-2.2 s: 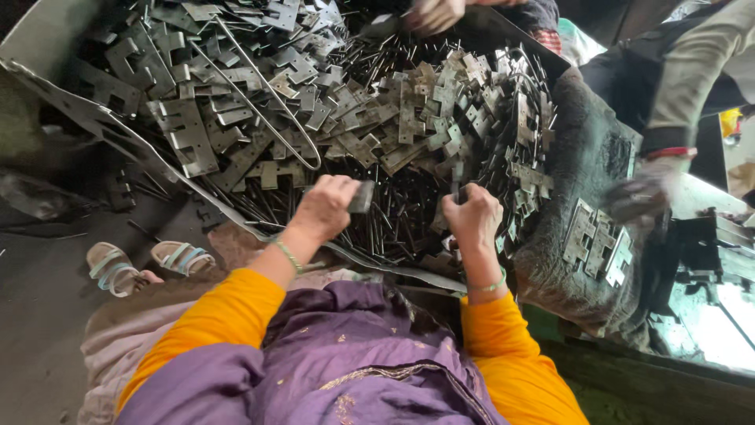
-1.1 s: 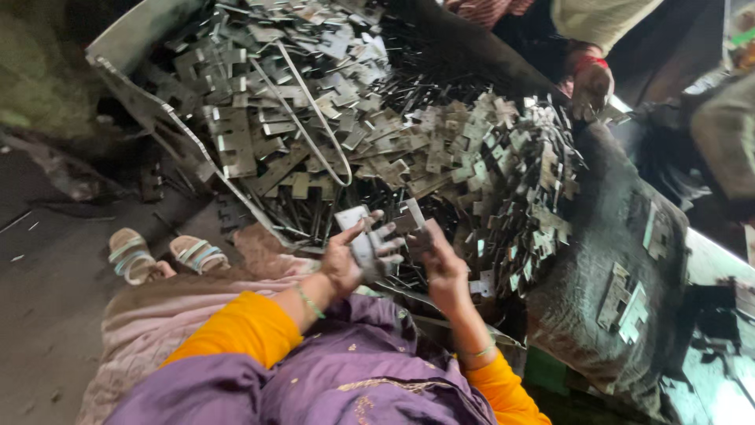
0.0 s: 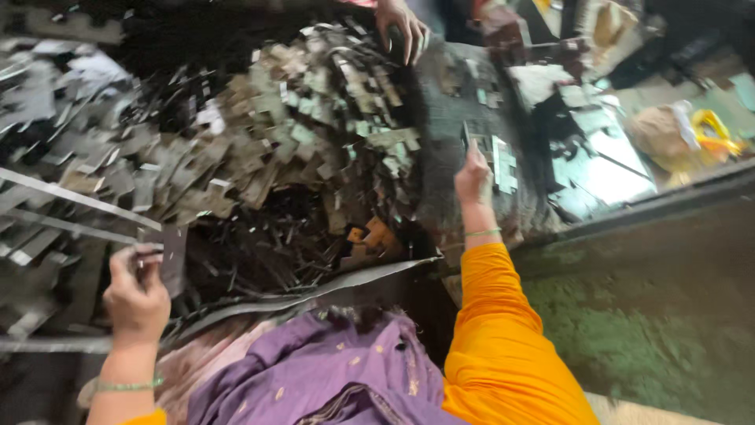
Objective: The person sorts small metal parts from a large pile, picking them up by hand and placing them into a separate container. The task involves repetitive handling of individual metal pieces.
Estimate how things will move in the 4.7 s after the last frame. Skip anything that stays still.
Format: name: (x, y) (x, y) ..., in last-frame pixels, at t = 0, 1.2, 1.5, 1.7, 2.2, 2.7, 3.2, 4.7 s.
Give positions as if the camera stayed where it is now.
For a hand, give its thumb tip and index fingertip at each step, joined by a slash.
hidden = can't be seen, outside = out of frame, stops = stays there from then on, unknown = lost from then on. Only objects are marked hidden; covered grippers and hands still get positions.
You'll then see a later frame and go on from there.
grey hinge leaf with bent tabs: (471, 148) (446, 185) stops
flat notched hinge leaf: (473, 151) (450, 185) stops
grey hinge leaf with bent tabs: (165, 260) (162, 277) (178, 271) (93, 292) (134, 306) (175, 293) (211, 285) (458, 192)
flat notched hinge leaf: hidden hidden hidden hidden (284, 215) (300, 217) (294, 212) (462, 193)
left hand: (150, 265)/(147, 266) (173, 268)/(178, 266) (180, 270)/(174, 257) (126, 262)/(130, 259) (160, 279)/(153, 267) (189, 268)/(193, 258) (209, 270)/(215, 251) (101, 294)/(89, 291)
right hand: (467, 158)/(472, 137) (309, 191)/(288, 163) (314, 213)/(284, 191) (313, 213)/(284, 197) (305, 187)/(295, 174) (335, 217)/(333, 180) (337, 213)/(323, 185) (329, 191)/(317, 174)

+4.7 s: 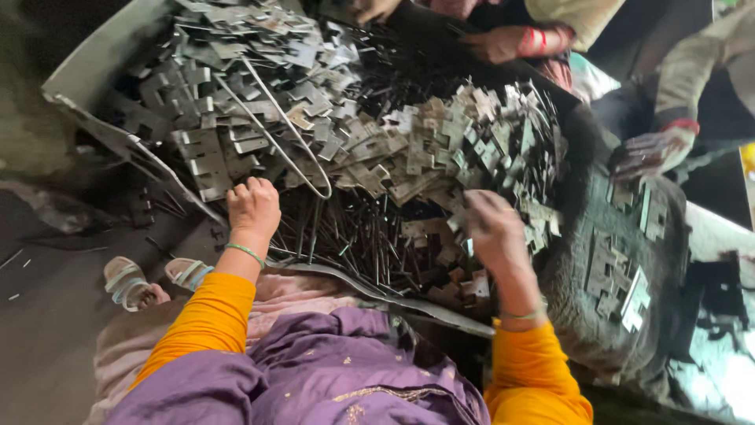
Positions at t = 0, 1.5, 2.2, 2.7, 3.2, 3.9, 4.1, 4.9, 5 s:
grey hinge leaf with bent tabs: hidden (256, 232) (274, 224) (260, 206) (293, 218) (199, 185) (286, 227) (243, 220) (300, 240)
flat notched hinge leaf: hidden (367, 144) (482, 204) (485, 210) (518, 214) (431, 229) (438, 233) (372, 228) (359, 214)
left hand: (262, 194)/(257, 187) (264, 224)/(260, 209) (280, 218)/(281, 205) (284, 232)/(290, 185) (295, 216)/(293, 212) (265, 196)/(250, 155) (298, 227)/(292, 223) (265, 201)/(277, 194) (298, 213)/(318, 204)
right hand: (475, 215)/(474, 196) (362, 159)/(374, 112) (484, 220)/(506, 195) (495, 227)/(514, 195) (530, 197)/(526, 189) (443, 224)/(441, 203) (449, 225)/(450, 207) (386, 237)/(383, 207) (370, 238)/(369, 203)

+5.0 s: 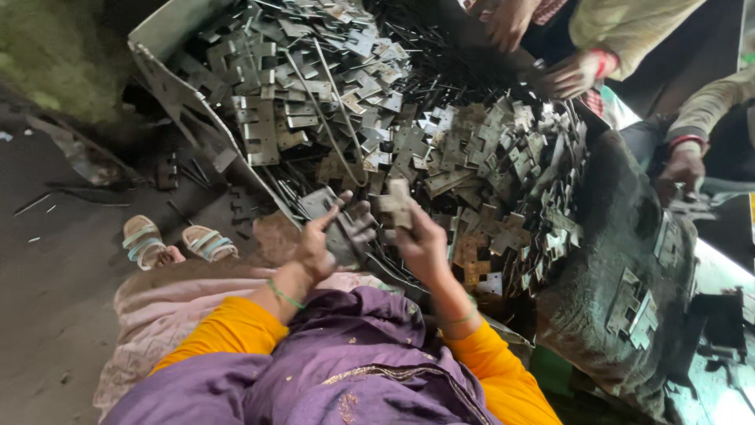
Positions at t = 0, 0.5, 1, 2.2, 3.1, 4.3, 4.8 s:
long U-shaped metal wire: (329, 118) (322, 116) (330, 115) (247, 82) stops
grey hinge leaf with bent tabs: (334, 227) (415, 226) (421, 235) (615, 292) (598, 289) hidden hidden
flat notched hinge leaf: (396, 208) (421, 229) (424, 238) (621, 294) (603, 292) hidden hidden
grey hinge leaf with bent tabs: hidden hidden hidden hidden (319, 188) (357, 212) (641, 273)
flat notched hinge leaf: hidden hidden hidden hidden (399, 141) (365, 216) (643, 275)
left hand: (329, 201)/(348, 195) (355, 177)/(332, 158) (339, 142)/(329, 133) (354, 211)/(347, 192) (337, 200)/(322, 190) (380, 211)/(388, 213) (262, 166)/(259, 147)
right hand: (395, 234)/(398, 200) (429, 245)/(424, 220) (436, 249)/(431, 228) (598, 303)/(624, 282) (395, 154)/(402, 127) (385, 237)/(384, 207) (622, 266)/(654, 249)

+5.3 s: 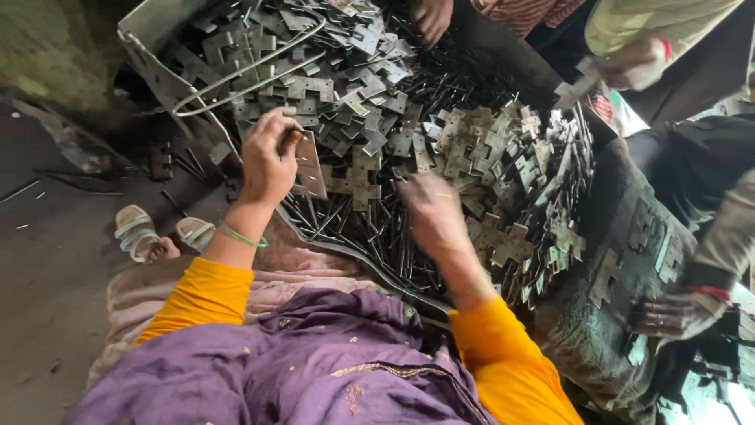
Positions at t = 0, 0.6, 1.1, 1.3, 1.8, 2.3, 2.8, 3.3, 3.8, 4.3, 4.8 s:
grey hinge leaf with bent tabs: (306, 163) (340, 188) (344, 183) (339, 205) (445, 209) (615, 268) (620, 289) (608, 291) stops
flat notched hinge leaf: hidden hidden (459, 203) (406, 192) (450, 213) (616, 273) (622, 292) (613, 294) stops
grey hinge leaf with bent tabs: hidden hidden hidden hidden hidden (297, 134) (322, 179) (312, 209) (303, 197) (358, 209) (417, 226)
brownish notched hinge leaf: (342, 179) (342, 179) (342, 179) (342, 179) (342, 179) (342, 179) (342, 179) (342, 179) (346, 182) (428, 202) (421, 228)
left hand: (293, 131)/(294, 129) (338, 195)/(329, 181) (343, 204)/(351, 192) (343, 190)/(358, 180) (334, 172)/(313, 145) (301, 167)/(296, 160) (283, 156)/(306, 164) (320, 209)/(319, 209) (312, 207)/(312, 209) (368, 202)/(373, 187) (366, 186)/(348, 148)
right hand: (427, 210)/(413, 194) (382, 174)/(374, 167) (453, 195)/(466, 174) (406, 209)/(415, 172) (461, 228)/(454, 197) (599, 287)/(630, 270) (607, 293)/(625, 270) (382, 195)/(373, 180) (363, 206)/(352, 174) (427, 222)/(438, 191) (424, 240)/(425, 207)

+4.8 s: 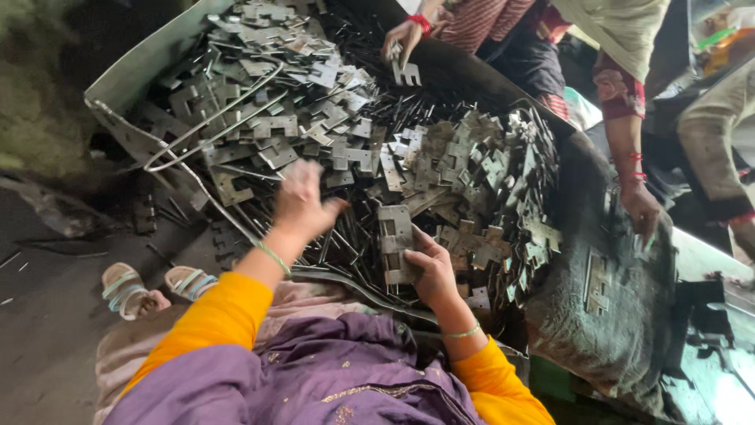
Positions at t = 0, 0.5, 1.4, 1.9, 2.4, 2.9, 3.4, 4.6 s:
grey hinge leaf with bent tabs: (395, 244) (445, 263) (635, 283) (617, 312) stops
brownish notched hinge leaf: (401, 246) (451, 267) (637, 287) (621, 315) stops
grey hinge leaf with bent tabs: hidden hidden (268, 184) (362, 211) (333, 184) (313, 239) (372, 233) hidden
flat notched hinge leaf: hidden hidden hidden hidden (470, 241) (459, 236) (382, 240) hidden
left hand: (345, 210)/(323, 176) (297, 186)/(298, 187) (228, 166)/(242, 164) (362, 218)/(357, 200) (346, 186)/(341, 178) (322, 227)/(332, 217) (362, 249)/(361, 231) (337, 235)/(346, 231)
right hand: (406, 256)/(404, 224) (458, 275)/(456, 249) (623, 279)/(629, 269) (423, 239)/(436, 235) (479, 253)/(496, 229) (460, 263)/(473, 250) (383, 274)/(386, 240) (467, 247)/(466, 224)

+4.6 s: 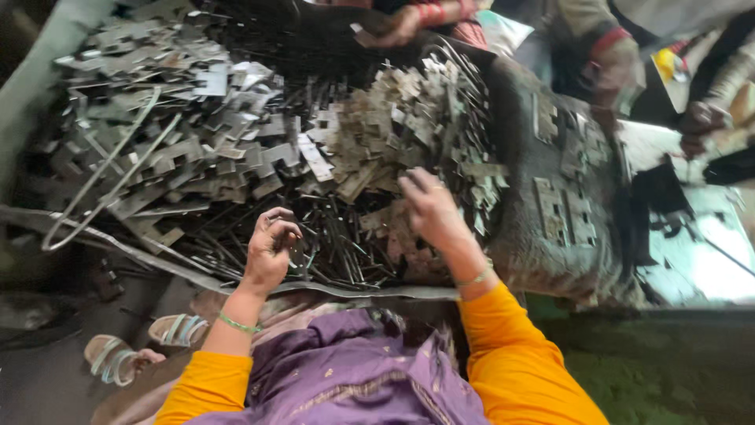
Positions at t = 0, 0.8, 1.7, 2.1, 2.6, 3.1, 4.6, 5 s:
grey hinge leaf with bent tabs: (283, 236) (269, 259) (225, 269) (263, 265) (386, 236) (563, 219) (537, 220) (537, 220)
flat notched hinge leaf: hidden hidden (382, 219) (272, 266) (392, 238) (565, 222) (542, 221) (542, 221)
grey hinge leaf with bent tabs: hidden hidden hidden hidden hidden (245, 190) (263, 230) (203, 256)
left hand: (283, 238)/(290, 232) (281, 259)/(278, 250) (239, 246)/(249, 237) (283, 243)/(306, 245) (271, 184)/(254, 160) (246, 191)/(245, 187) (272, 235)/(261, 229) (199, 232)/(199, 231)
right hand: (415, 205)/(406, 183) (356, 189)/(351, 179) (400, 201)/(389, 190) (309, 283)/(282, 254) (412, 243)/(397, 219) (558, 232)/(569, 203) (381, 206)/(365, 188) (375, 194)/(363, 176)

